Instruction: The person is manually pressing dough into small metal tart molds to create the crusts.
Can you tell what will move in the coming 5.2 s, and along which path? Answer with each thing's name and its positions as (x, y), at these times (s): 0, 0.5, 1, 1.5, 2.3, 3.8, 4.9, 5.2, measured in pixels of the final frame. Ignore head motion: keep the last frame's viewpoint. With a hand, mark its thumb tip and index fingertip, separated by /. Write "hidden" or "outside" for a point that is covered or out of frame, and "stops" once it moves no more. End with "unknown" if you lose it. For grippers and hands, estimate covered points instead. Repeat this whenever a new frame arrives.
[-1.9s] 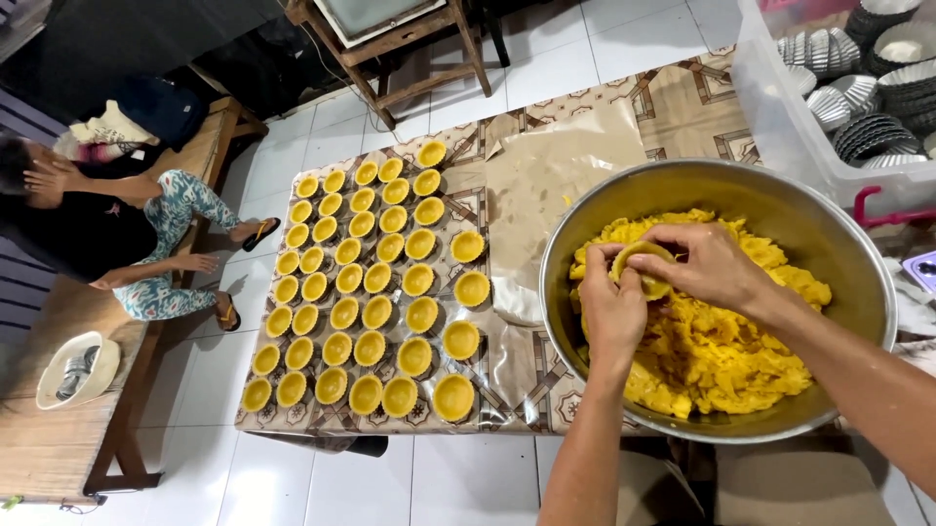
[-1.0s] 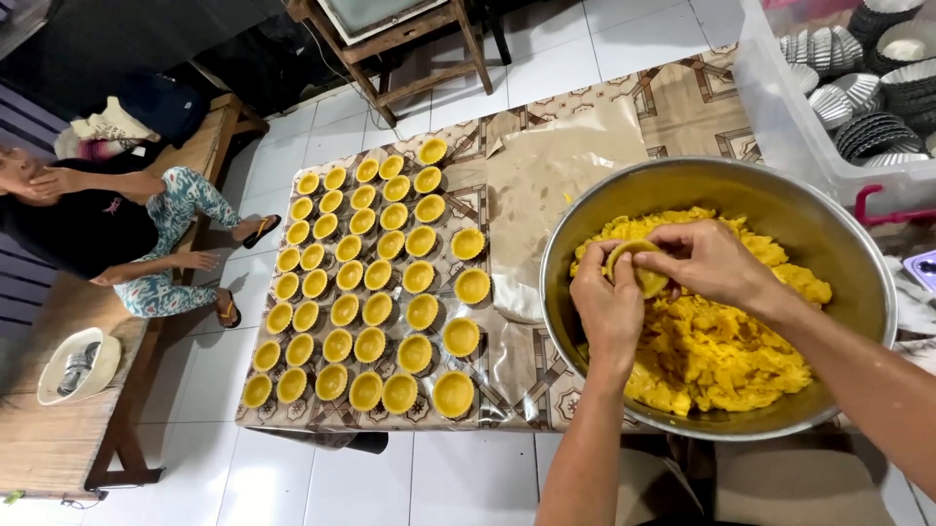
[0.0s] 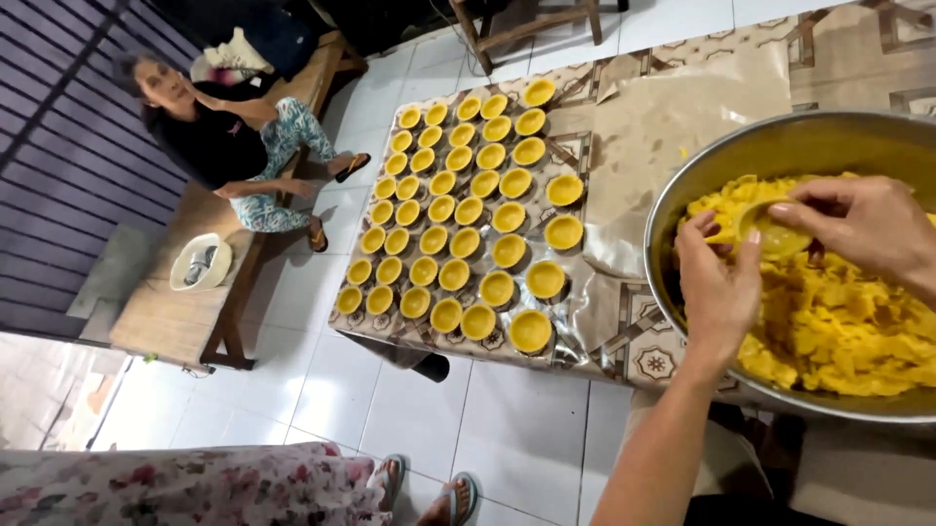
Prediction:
small metal tart mold lined with yellow dough: (774, 231) (745, 218) (736, 227) (741, 224) (766, 223) (757, 230) stops
left hand: (753, 227)/(718, 214) (691, 173)/(740, 206) (675, 178)/(733, 212) (687, 182)/(743, 200) (757, 206)/(755, 205) (737, 220)/(747, 213) stops
right hand: (774, 214)/(780, 218) (751, 218)/(746, 216) (760, 228)/(750, 196) (783, 192)/(778, 214) (760, 214)/(760, 206) (754, 223)/(745, 213) (753, 225)/(743, 223) (750, 222)/(747, 231)

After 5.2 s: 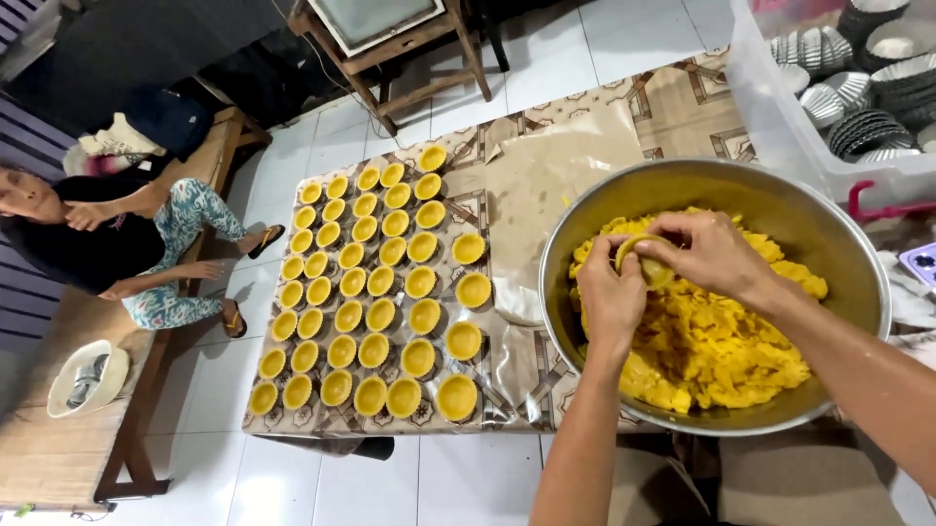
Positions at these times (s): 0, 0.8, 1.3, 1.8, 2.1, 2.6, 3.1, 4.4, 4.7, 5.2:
small metal tart mold lined with yellow dough: (645, 262) (642, 244) (625, 263) (635, 256) (632, 247) (629, 250) (628, 256) (649, 251) stops
left hand: (630, 253)/(637, 245) (625, 227)/(639, 241) (572, 230)/(625, 248) (592, 223)/(639, 235) (615, 227)/(626, 235) (630, 252)/(623, 229) (576, 225)/(623, 240) (636, 242)/(639, 233) (629, 254)/(637, 236) (629, 259)/(642, 230)
right hand: (638, 248)/(638, 256) (647, 238)/(642, 240) (643, 260)/(627, 221) (657, 218)/(666, 248) (652, 222)/(650, 239) (630, 252)/(632, 233) (637, 268)/(625, 225) (655, 243)/(651, 243) (645, 249)/(642, 247) (648, 234)/(640, 241)

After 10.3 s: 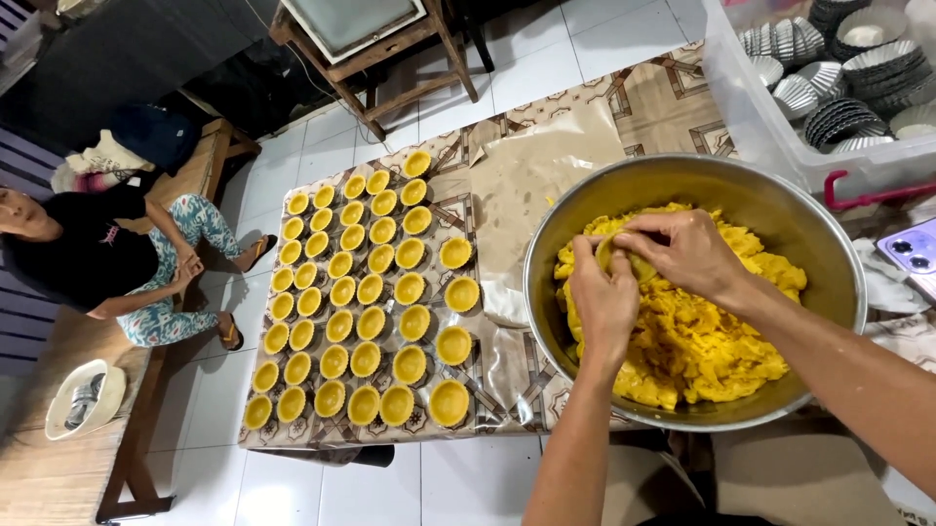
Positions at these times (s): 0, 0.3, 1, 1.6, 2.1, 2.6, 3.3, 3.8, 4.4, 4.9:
small metal tart mold lined with yellow dough: (624, 257) (624, 258) (623, 255) (621, 256) (618, 256) (621, 256) (620, 256) (603, 246) (626, 276) (605, 251)
left hand: (614, 261)/(615, 248) (609, 257)/(609, 246) (602, 248)/(609, 242) (599, 248)/(611, 240) (596, 248)/(605, 242) (597, 249)/(608, 243) (598, 248)/(603, 242) (568, 227)/(599, 238) (564, 233)/(628, 252) (558, 228)/(604, 227)
right hand: (623, 235)/(618, 238) (627, 245)/(622, 248) (620, 246)/(617, 247) (621, 236)/(617, 242) (620, 250)/(616, 250) (619, 245)/(617, 245) (619, 242)/(616, 240) (610, 249)/(606, 232) (634, 243)/(628, 212) (621, 266)/(606, 221)

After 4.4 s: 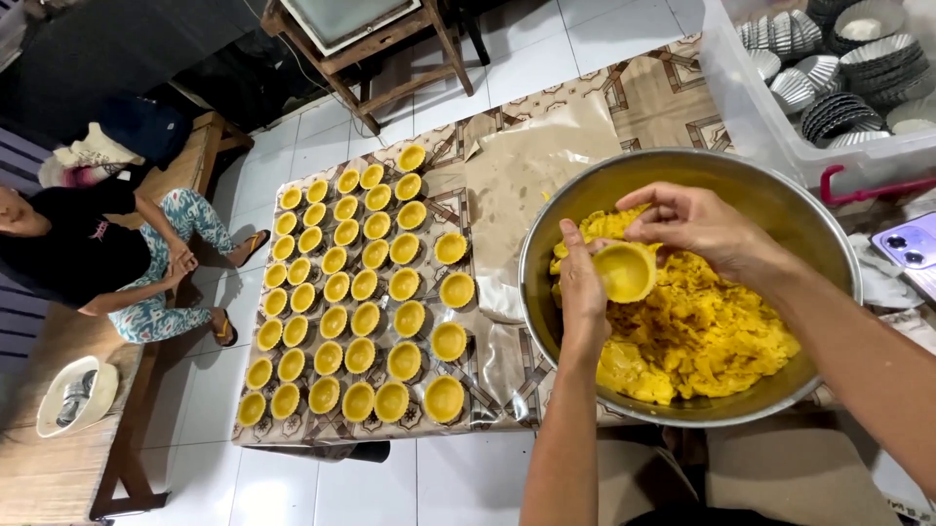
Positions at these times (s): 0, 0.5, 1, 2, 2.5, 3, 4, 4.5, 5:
small metal tart mold lined with yellow dough: (622, 272) (600, 246) (606, 247) (602, 240) (623, 243) (623, 253) (624, 257) (623, 256) (620, 249)
left hand: (559, 228)/(624, 248) (554, 223)/(599, 223) (556, 225)/(610, 219) (560, 225)/(599, 219) (610, 240)/(609, 225) (605, 247)/(604, 240) (605, 246)/(608, 233) (606, 247)/(605, 237) (607, 235)/(607, 223)
right hand: (630, 238)/(623, 208) (616, 262)/(602, 217) (643, 202)/(642, 219) (638, 216)/(638, 229) (624, 236)/(626, 221) (618, 236)/(622, 243) (620, 239)/(619, 237) stops

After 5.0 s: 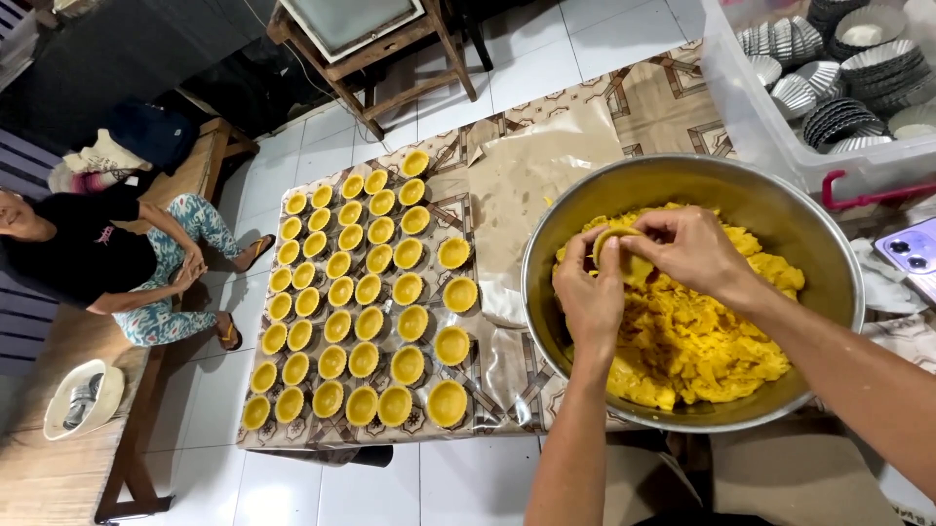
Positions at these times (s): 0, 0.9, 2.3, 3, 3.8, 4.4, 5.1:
small metal tart mold lined with yellow dough: (622, 254) (615, 276) (622, 247) (621, 251) (602, 252) stops
left hand: (609, 240)/(608, 228) (550, 232)/(617, 250) (603, 252)/(606, 234) (607, 247)/(607, 230) (584, 253)/(591, 234) (589, 250)/(594, 238) (593, 251)/(594, 240)
right hand: (627, 242)/(626, 246) (629, 227)/(632, 223) (624, 237)/(622, 229) (625, 235)/(619, 230) (641, 290)/(653, 284) (685, 251)/(680, 272) (670, 231)/(660, 224)

